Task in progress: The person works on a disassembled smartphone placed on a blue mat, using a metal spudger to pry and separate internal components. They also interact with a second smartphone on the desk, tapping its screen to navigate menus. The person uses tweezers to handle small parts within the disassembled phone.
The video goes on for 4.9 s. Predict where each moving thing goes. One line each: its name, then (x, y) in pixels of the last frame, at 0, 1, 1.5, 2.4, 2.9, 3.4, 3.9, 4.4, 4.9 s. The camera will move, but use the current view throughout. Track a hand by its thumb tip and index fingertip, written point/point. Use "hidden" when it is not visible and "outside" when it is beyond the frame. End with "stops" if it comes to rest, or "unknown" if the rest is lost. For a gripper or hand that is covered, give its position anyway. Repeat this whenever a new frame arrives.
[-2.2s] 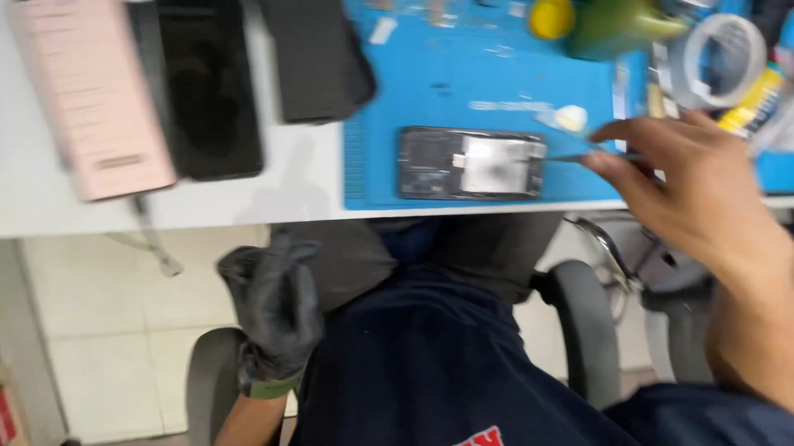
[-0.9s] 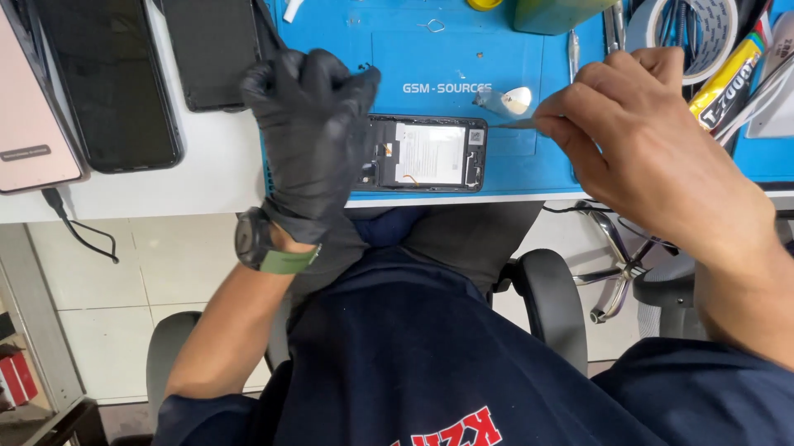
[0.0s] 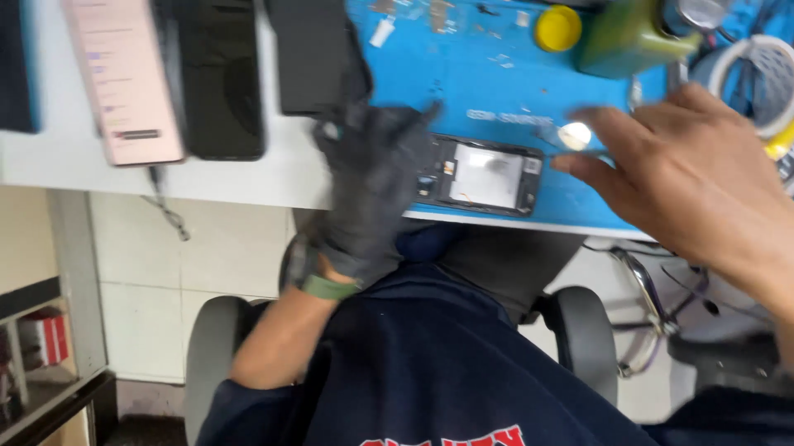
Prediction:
silver screwdriver with red cap: (595, 154) (604, 142) (592, 156) (578, 147) (576, 147) (577, 142) (578, 150) (585, 168) (572, 178)
left hand: (421, 153)/(446, 108) (485, 201)/(522, 168) (525, 159)/(533, 146) (460, 165)/(502, 132) (524, 242)/(536, 204) (521, 242)/(535, 204) (521, 176)/(523, 148) (436, 140)/(452, 145) (413, 128)/(459, 89)
right hand: (573, 161)/(584, 126) (582, 152)/(598, 128) (607, 157)/(599, 157) (589, 143)/(593, 148) (559, 150)/(550, 124) (558, 159)/(560, 115) (576, 149)/(580, 142) (586, 160)/(601, 175) (574, 173)/(589, 184)

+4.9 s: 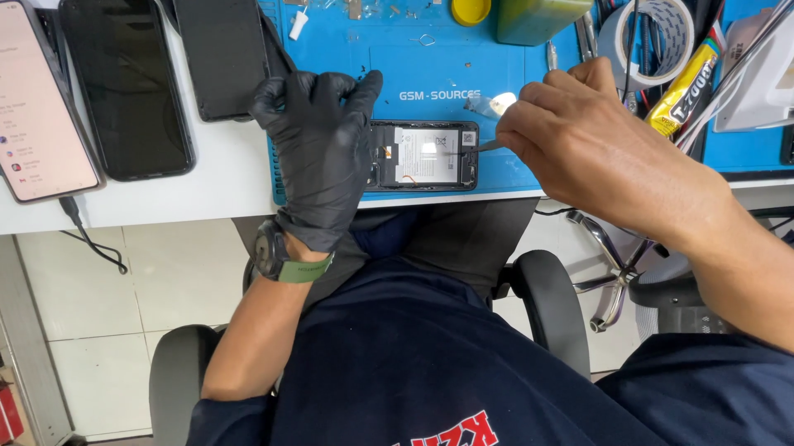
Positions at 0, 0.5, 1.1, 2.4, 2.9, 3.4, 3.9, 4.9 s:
silver screwdriver with red cap: (502, 142) (488, 149) (503, 141) (520, 174) (508, 176) (503, 177) (501, 180) (481, 184)
left hand: (345, 118)/(382, 72) (422, 185)/(447, 160) (426, 167)/(455, 142) (354, 75)/(363, 86) (340, 74)/(372, 47) (392, 130)/(414, 109) (430, 185)/(456, 157) (453, 184)/(457, 171)
right hand: (503, 137)/(519, 145) (485, 147)/(491, 131) (486, 155)/(488, 126) (525, 162)/(535, 171) (510, 165)/(521, 172) (508, 166)/(520, 177) (504, 170)/(518, 180) (476, 187)/(488, 172)

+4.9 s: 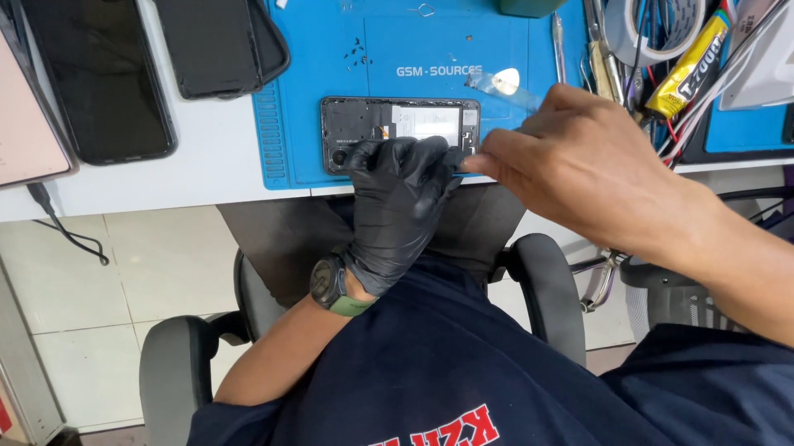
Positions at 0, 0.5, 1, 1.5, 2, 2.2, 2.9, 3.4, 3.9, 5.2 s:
disassembled smartphone: (399, 135) (401, 133) (402, 135) (402, 135) (402, 135) (394, 136) (397, 139) (397, 138) (396, 138) (415, 129)
silver screwdriver with red cap: (486, 165) (498, 156) (511, 136) (495, 137) (416, 128) (404, 132) (375, 98) (368, 87) (394, 106) (546, 108)
left hand: (455, 166)/(459, 152) (461, 154)/(458, 156) (349, 49)/(372, 36) (371, 32)/outside (351, 149)/(323, 80) (374, 177)/(331, 98) (375, 170)/(307, 94) (374, 168)/(309, 94) (373, 173)/(306, 87) (378, 170)/(314, 86)
right hand: (481, 168)/(494, 152) (523, 139)/(519, 156) (525, 126)/(529, 131) (504, 123)/(509, 131) (412, 119)/(422, 120) (396, 119)/(411, 127) (359, 85)/(373, 89) (351, 67)/(374, 75) (400, 105)/(401, 87) (608, 104)/(621, 98)

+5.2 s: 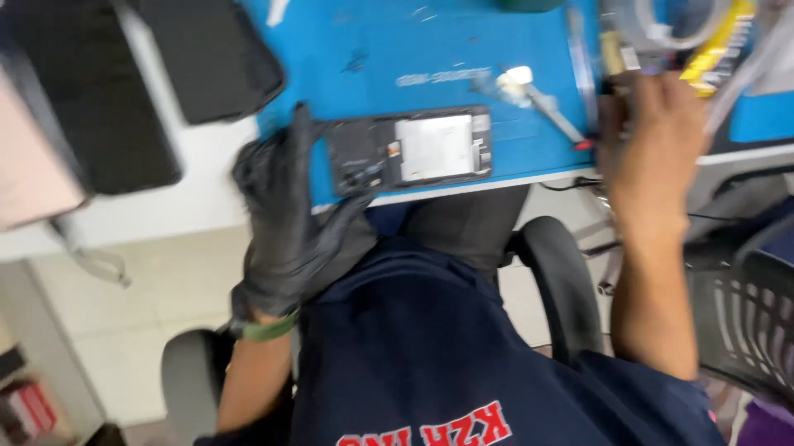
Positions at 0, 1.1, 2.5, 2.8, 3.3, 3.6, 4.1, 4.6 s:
dark curved tweezers: hidden (534, 145) (595, 99) stops
yellow T-7000 glue tube: (720, 52) (720, 52) (720, 52) (755, 19) outside (732, 7) (729, 25) (726, 43)
left hand: (375, 192)/(303, 115) (359, 211)/(347, 129) (355, 200)/(343, 142) (360, 200)/(341, 141) (368, 200)/(331, 134) (365, 200)/(323, 135) stops
right hand: (616, 103)/(629, 97) (517, 142)/(526, 116) unknown

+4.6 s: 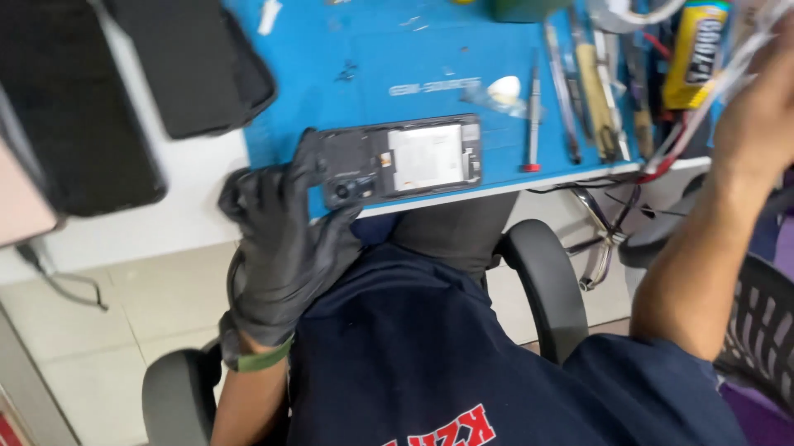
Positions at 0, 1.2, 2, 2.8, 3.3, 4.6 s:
disassembled smartphone: (397, 161) (389, 154) (389, 154) (395, 145) (396, 146) (391, 141)
flat metal spudger: hidden outside hidden (401, 190) (390, 199) (381, 199)
left hand: (359, 204)/(310, 137) (347, 214)/(281, 136) (346, 188)/(278, 124) (349, 184)/(313, 126) (339, 175)/(309, 122) (335, 165)/(358, 118)
right hand: (777, 27)/(767, 19) outside outside (390, 195)/(409, 186) (381, 202)/(404, 201) (392, 193)/(397, 199)

